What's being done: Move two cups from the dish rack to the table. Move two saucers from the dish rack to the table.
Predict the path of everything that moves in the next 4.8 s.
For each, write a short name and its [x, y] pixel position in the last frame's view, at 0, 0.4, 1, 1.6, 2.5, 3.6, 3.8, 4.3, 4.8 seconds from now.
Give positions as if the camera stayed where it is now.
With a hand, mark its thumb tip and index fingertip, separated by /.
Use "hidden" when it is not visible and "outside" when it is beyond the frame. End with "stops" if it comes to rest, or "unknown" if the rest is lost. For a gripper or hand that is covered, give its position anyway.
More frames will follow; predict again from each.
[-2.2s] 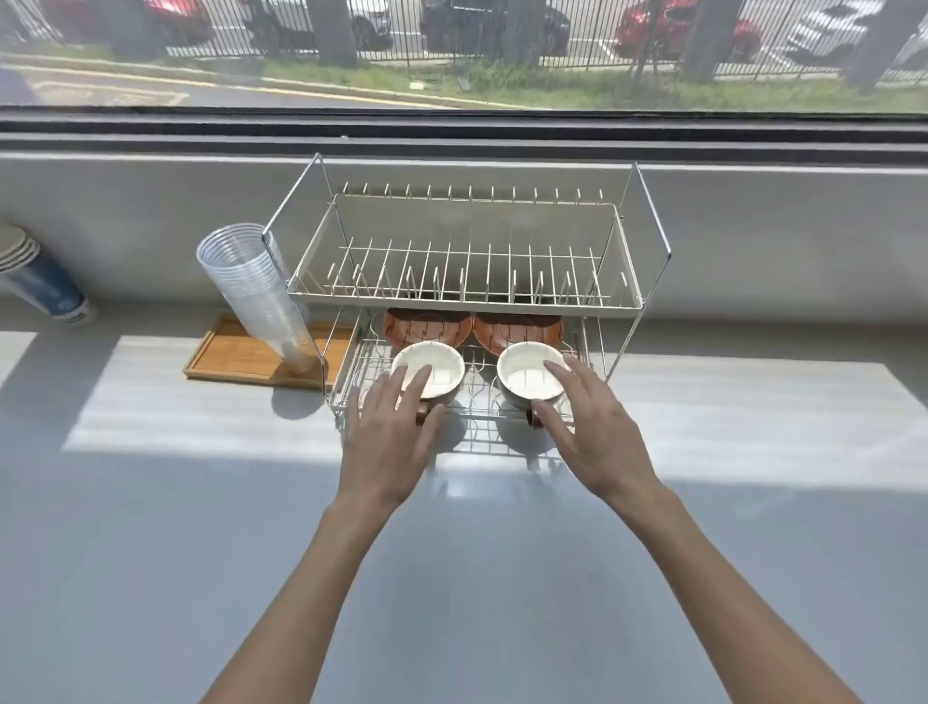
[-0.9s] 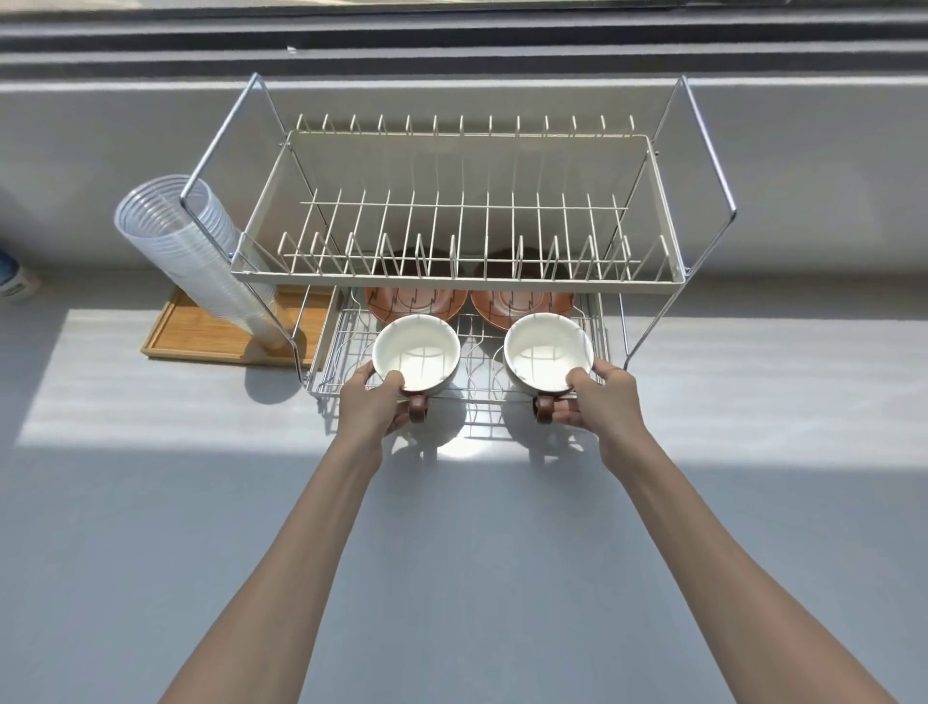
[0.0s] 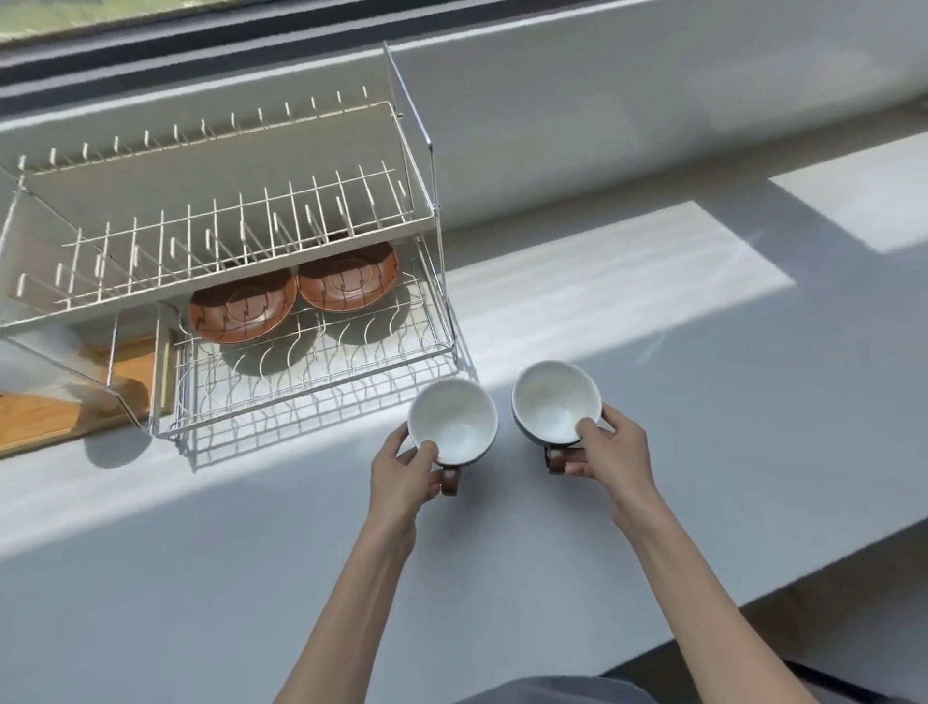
brown cup with white interior: [452, 424] [514, 394] [526, 373] [522, 374] stops
brown cup with white interior: [555, 405] [615, 397] [617, 382] [615, 379] stops
left hand: [429, 453]/[417, 421] [493, 420]/[488, 391] [505, 398]/[503, 370] [501, 395]/[487, 367] [451, 406]/[438, 381] [333, 342]/[308, 320] [329, 318]/[307, 312] unknown
right hand: [585, 432]/[579, 404] [642, 427]/[634, 398] [644, 411]/[632, 382] [638, 402]/[631, 382] [532, 390]/[542, 363] [361, 313]/[378, 287] [358, 294]/[379, 267] unknown

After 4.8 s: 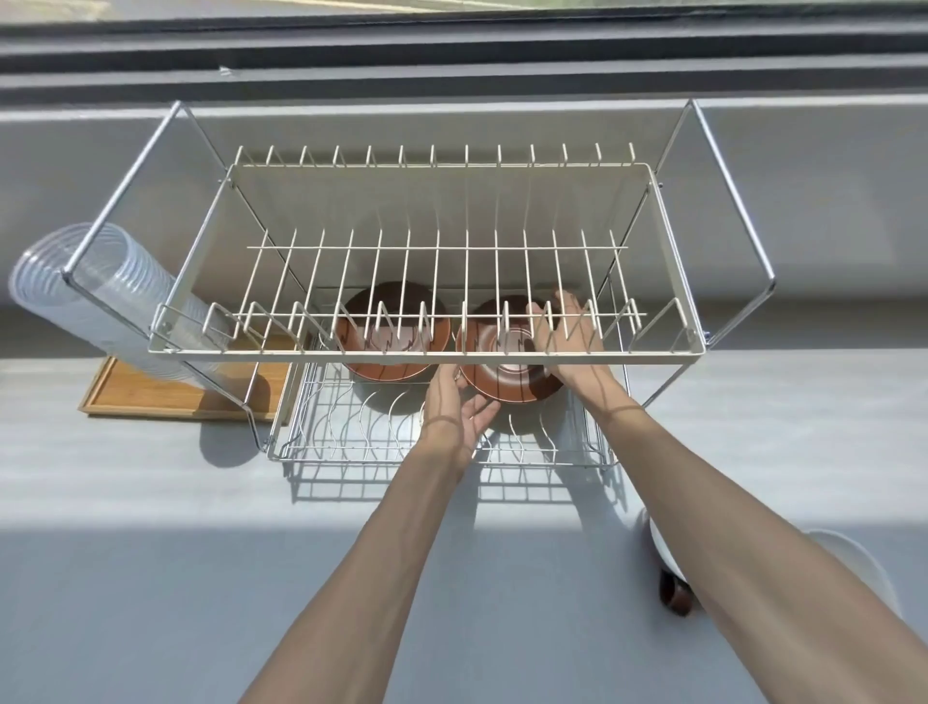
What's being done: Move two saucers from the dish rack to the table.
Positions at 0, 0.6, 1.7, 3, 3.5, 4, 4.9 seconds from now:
brown saucer: [510, 351] [500, 421] [609, 666] outside stops
left hand: [466, 362]/[473, 363] [432, 435]/[462, 437] [551, 657]/[559, 647] outside outside/[658, 676] [491, 655]/[476, 593] [352, 427]/[342, 395]
right hand: [554, 365]/[562, 344] [541, 380]/[558, 366] [727, 700]/[698, 679] outside outside [556, 649]/[579, 595] [426, 421]/[447, 386]

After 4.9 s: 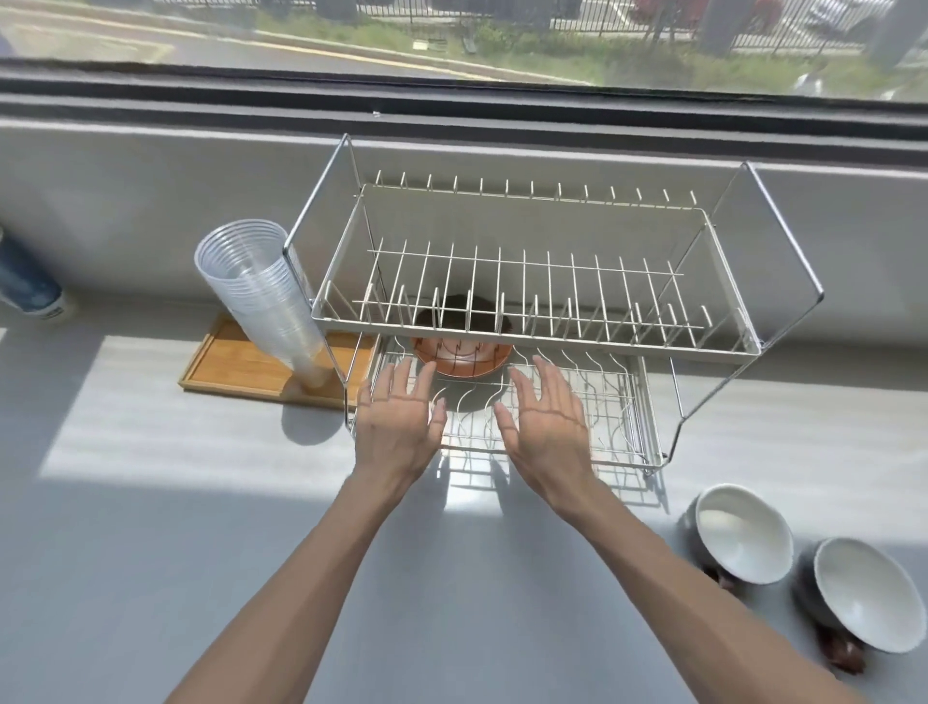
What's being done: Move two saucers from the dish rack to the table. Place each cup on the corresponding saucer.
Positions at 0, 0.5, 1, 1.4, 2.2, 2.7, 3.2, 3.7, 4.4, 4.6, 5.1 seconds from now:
brown saucer: [463, 340] [463, 342] [464, 344] [482, 371] [570, 524] [630, 640] [643, 661] stops

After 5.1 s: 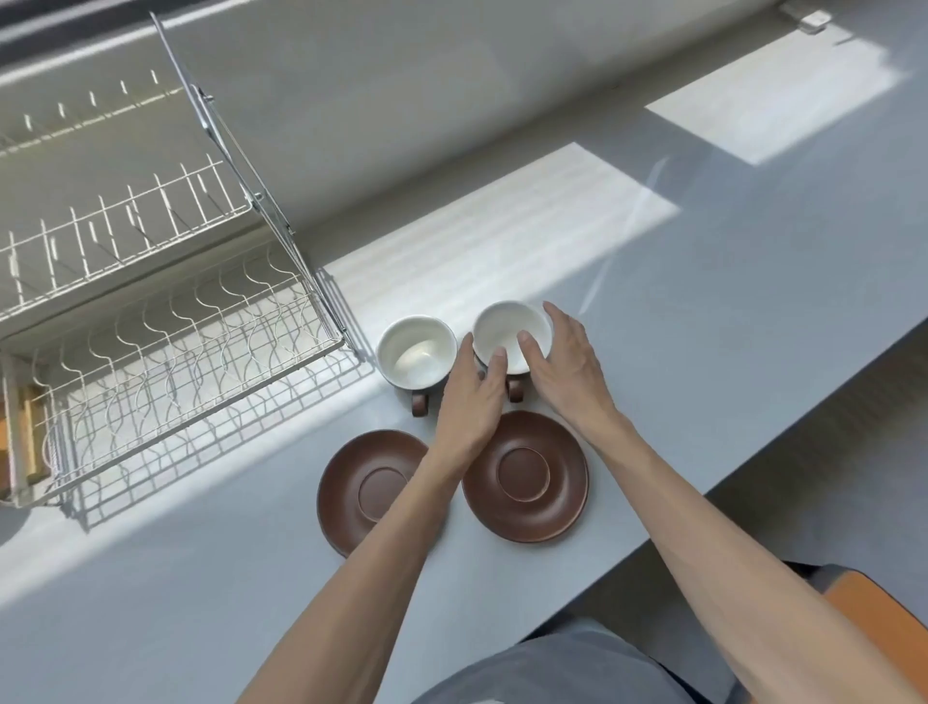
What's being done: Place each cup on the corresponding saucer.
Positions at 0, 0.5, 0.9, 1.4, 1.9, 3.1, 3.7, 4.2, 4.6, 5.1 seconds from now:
brown cup with white interior: [416, 356] [416, 356] [416, 356] [416, 356] [416, 356] [416, 356] [414, 354] [400, 385] [378, 464] [370, 499]
brown cup with white interior: [510, 338] [513, 340] [522, 350] [528, 437] [525, 475] stops
left hand: [502, 349]/[497, 338] [475, 328]/[501, 338] [469, 332]/[491, 338] [459, 419]/[494, 423] [455, 461]/[494, 464] [379, 411]/[355, 373] [373, 339]/[394, 343] [352, 357]/[382, 372] [307, 451]/[353, 452] [301, 493]/[343, 479]
right hand: [524, 332]/[548, 302] [548, 303]/[530, 320] [567, 316]/[548, 327] [576, 405]/[558, 409] [576, 446]/[554, 447] [430, 358]/[450, 321] [427, 326]/[432, 336] [417, 348]/[426, 355] [386, 427]/[410, 420] [380, 467]/[386, 459]

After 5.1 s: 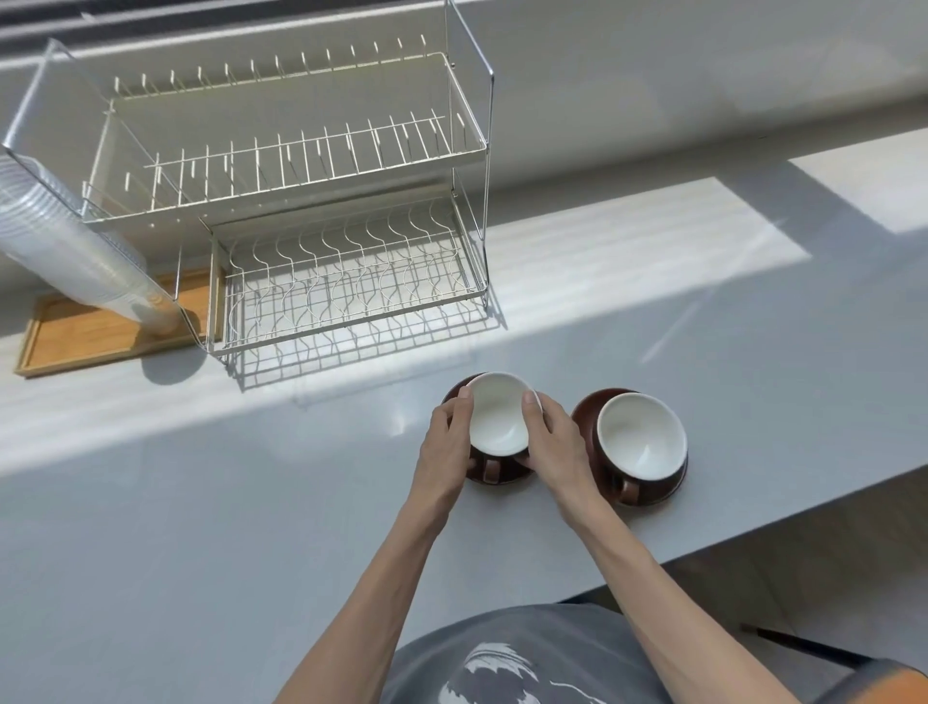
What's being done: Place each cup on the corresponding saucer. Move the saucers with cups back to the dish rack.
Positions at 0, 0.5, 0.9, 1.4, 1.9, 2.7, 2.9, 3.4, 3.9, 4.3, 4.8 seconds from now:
brown cup with white interior: [499, 418] [496, 414] [496, 414] [482, 411] [446, 377] [407, 260] [402, 245] [403, 241] stops
brown saucer: [494, 434] [493, 430] [493, 432] [482, 430] [451, 395] [413, 286] [409, 270] [409, 263] [407, 255] stops
left hand: [471, 381]/[482, 394] [462, 388]/[464, 401] [463, 378]/[463, 391] [446, 394]/[455, 389] [404, 371]/[410, 363] [364, 251]/[366, 247] [362, 236]/[364, 235] [371, 230]/[366, 237] [379, 240]/[373, 243] [404, 288]/[399, 290] [493, 345]/[479, 311]
right hand: [526, 386]/[513, 392] [537, 397]/[525, 399] [542, 407]/[531, 400] [524, 393]/[514, 411] [485, 348]/[493, 366] [446, 242]/[446, 254] [434, 216]/[421, 238] [436, 216]/[431, 237] [431, 224]/[434, 240] [441, 276]/[442, 276] [537, 341]/[553, 302]

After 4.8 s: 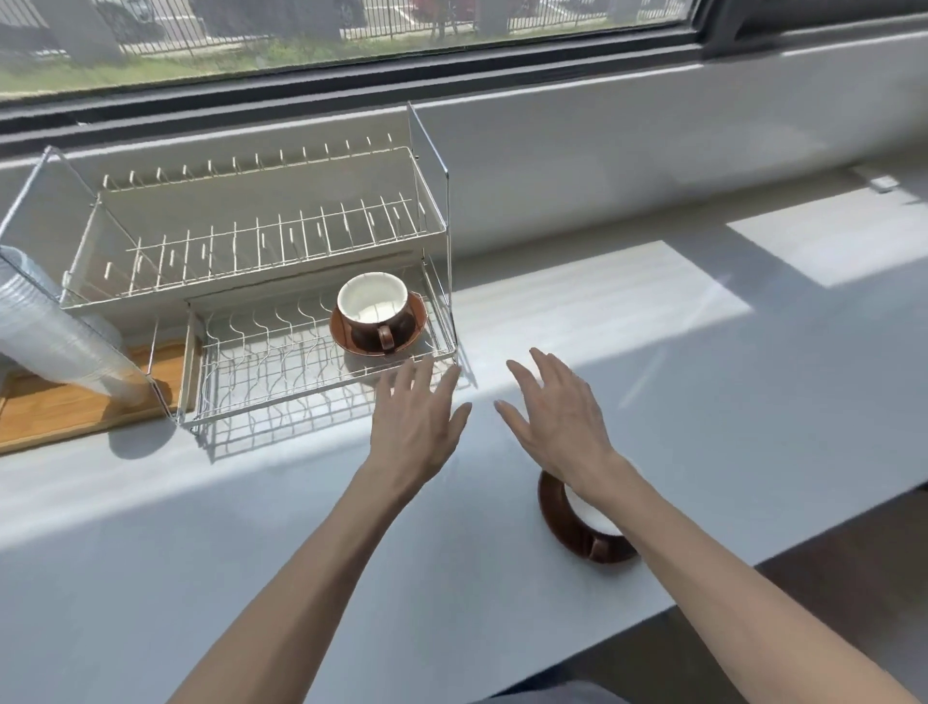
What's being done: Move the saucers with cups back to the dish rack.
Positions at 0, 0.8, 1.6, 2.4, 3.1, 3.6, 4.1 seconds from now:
brown cup with white interior: [596, 512] [605, 493] [510, 476] [307, 390] [258, 337] stops
brown saucer: [584, 517] [596, 506] [511, 492] [318, 415] [266, 358] [263, 355] [262, 347]
left hand: [461, 407]/[447, 374] [582, 462]/[565, 458] [476, 456]/[481, 451] [257, 385]/[269, 378] [211, 326]/[218, 325] [214, 320]/[223, 330] [224, 337]/[208, 338]
right hand: [502, 402]/[516, 364] [651, 471]/[630, 466] [544, 440]/[528, 443] [338, 351]/[328, 372] [298, 306]/[302, 325] [289, 305]/[292, 325] [281, 315]/[285, 302]

